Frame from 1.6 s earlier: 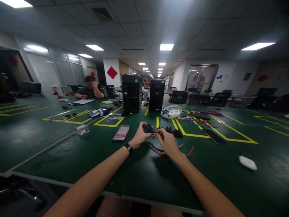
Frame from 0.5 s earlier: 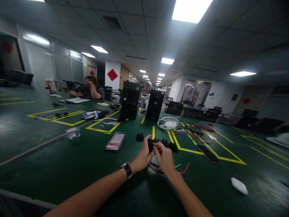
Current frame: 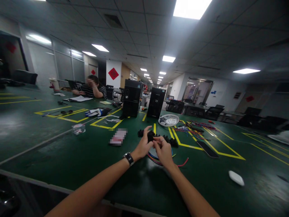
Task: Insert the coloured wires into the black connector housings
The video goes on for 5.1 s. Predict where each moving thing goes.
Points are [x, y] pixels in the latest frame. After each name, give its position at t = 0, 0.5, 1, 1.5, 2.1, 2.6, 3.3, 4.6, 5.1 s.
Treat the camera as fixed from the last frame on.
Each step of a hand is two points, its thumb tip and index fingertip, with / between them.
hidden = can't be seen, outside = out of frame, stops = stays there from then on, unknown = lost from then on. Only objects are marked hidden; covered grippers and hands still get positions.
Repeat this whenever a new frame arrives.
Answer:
black connector housing: [151, 136] [146, 135] [147, 135] [145, 134] [136, 130] [136, 134] stops
black connector housing: [158, 139] [158, 139] [158, 139] [158, 139] [158, 139] [158, 139] [156, 129] [148, 136] [148, 136]
left hand: [152, 142]/[151, 127] [143, 130]/[143, 126] [143, 128]/[143, 123] [143, 127]/[144, 124] [135, 124]/[137, 124] [137, 125]/[139, 124] [157, 136]/[156, 128] [153, 143]/[150, 130] [152, 139]/[151, 132]
right hand: [154, 141]/[153, 140] [150, 142]/[151, 147] [149, 141]/[148, 143] [149, 141]/[148, 142] [153, 146]/[153, 147] [153, 151]/[153, 151] [159, 147]/[159, 144] [158, 141]/[155, 139] [156, 142]/[154, 141]

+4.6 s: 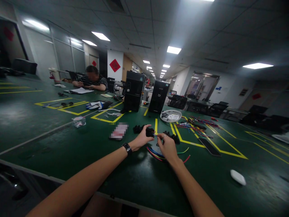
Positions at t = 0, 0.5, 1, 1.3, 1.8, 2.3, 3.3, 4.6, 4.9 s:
black connector housing: [150, 132] [149, 132] [148, 131] [146, 133] [152, 129] [155, 126] hidden hidden hidden
black connector housing: [167, 134] [167, 134] [167, 134] [167, 134] [167, 134] [167, 134] [167, 134] [157, 131] [156, 131]
left hand: [155, 139]/[152, 125] [153, 135]/[153, 128] [151, 133]/[150, 125] [146, 125]/[149, 127] [129, 110]/[131, 108] [159, 118]/[155, 118] [167, 139]/[169, 133] [159, 139]/[159, 128] [158, 132]/[158, 126]
right hand: [159, 137]/[156, 135] [158, 139]/[155, 137] [154, 141]/[152, 138] [152, 141]/[151, 143] [157, 139]/[156, 140] [160, 142]/[160, 141] [175, 132]/[173, 131] [162, 136]/[159, 133] [160, 138]/[156, 133]

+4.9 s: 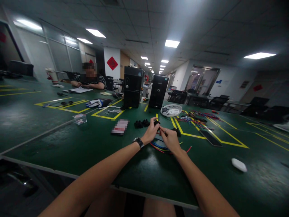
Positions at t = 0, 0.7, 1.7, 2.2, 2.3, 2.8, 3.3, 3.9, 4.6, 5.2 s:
black connector housing: [157, 125] hidden [139, 116] [160, 130] [161, 127] [164, 125] [160, 124] [147, 121] [146, 123] [153, 126]
right hand: [161, 131]/[157, 126] [157, 132]/[156, 136] [172, 122]/[168, 125] [157, 133]/[157, 121] [160, 132]/[159, 121] [164, 128]/[163, 120] [176, 127]/[174, 126] [155, 129]/[154, 127] [159, 135]/[158, 135] [157, 130]/[156, 131]

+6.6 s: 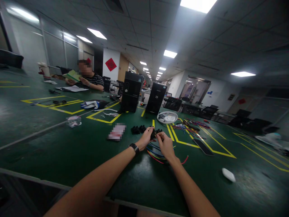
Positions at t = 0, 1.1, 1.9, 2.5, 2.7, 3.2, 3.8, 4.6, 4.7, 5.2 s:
black connector housing: [135, 130] [135, 130] [135, 130] [135, 130] [135, 130] [135, 130] [135, 130] [139, 131] [140, 131] [142, 131]
black connector housing: [153, 134] [153, 135] [153, 133] [133, 125] [146, 127] [166, 132] [172, 135] stops
left hand: [153, 127]/[155, 129] [154, 128]/[155, 129] [151, 125]/[154, 128] [129, 116]/[133, 117] [140, 119]/[142, 121] [156, 134]/[154, 131] [155, 142]/[155, 140] [141, 130]/[141, 125] [140, 131]/[138, 126] [142, 134]/[143, 129]
right hand: [158, 135]/[156, 136] [157, 136]/[154, 134] [156, 136]/[153, 129] [152, 140]/[150, 139] [155, 139]/[154, 135] [162, 136]/[165, 126] [172, 138]/[176, 130] [159, 148]/[157, 149] [158, 145]/[157, 146] [156, 145]/[153, 141]

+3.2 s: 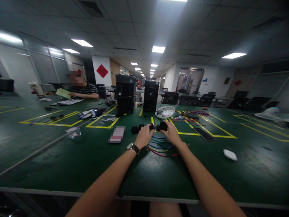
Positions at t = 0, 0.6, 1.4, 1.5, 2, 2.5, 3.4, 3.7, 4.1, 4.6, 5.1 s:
black connector housing: [135, 130] [135, 130] [139, 130] [139, 130] [142, 130] [139, 127] [143, 129] [145, 128] [145, 127] [143, 125] [144, 127]
black connector housing: [163, 126] [171, 128] stops
left hand: [154, 129]/[153, 127] [155, 137]/[155, 135] [140, 129]/[139, 124] [139, 130]/[137, 125] [142, 132]/[143, 128] [142, 130]/[139, 122] [144, 134]/[144, 126] [147, 133]/[146, 125] [149, 133]/[146, 123] [148, 129]/[143, 120] [145, 127]/[143, 121]
right hand: [161, 131]/[162, 121] [172, 131]/[174, 122] [160, 142]/[159, 144] [159, 140]/[157, 141] [157, 140]/[153, 136] [157, 143]/[156, 144] [157, 136]/[156, 136] [157, 137]/[155, 137] [158, 129]/[153, 125] [156, 132]/[150, 128] [156, 132]/[150, 128]

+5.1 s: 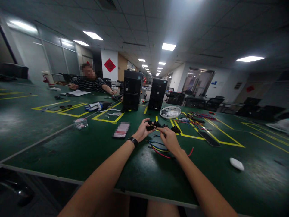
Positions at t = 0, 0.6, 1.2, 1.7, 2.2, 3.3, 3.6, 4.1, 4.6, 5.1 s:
black connector housing: [149, 126] [149, 125] [150, 126] [149, 126] [148, 124] [143, 126] [142, 127] [144, 129] hidden hidden
right hand: [161, 132]/[156, 127] [159, 135]/[153, 130] [159, 134]/[154, 130] [157, 136]/[153, 132] [154, 138]/[150, 134] [154, 138]/[153, 138] [164, 132]/[162, 130] [158, 141]/[157, 142] [165, 131]/[164, 131] [161, 130]/[159, 126]

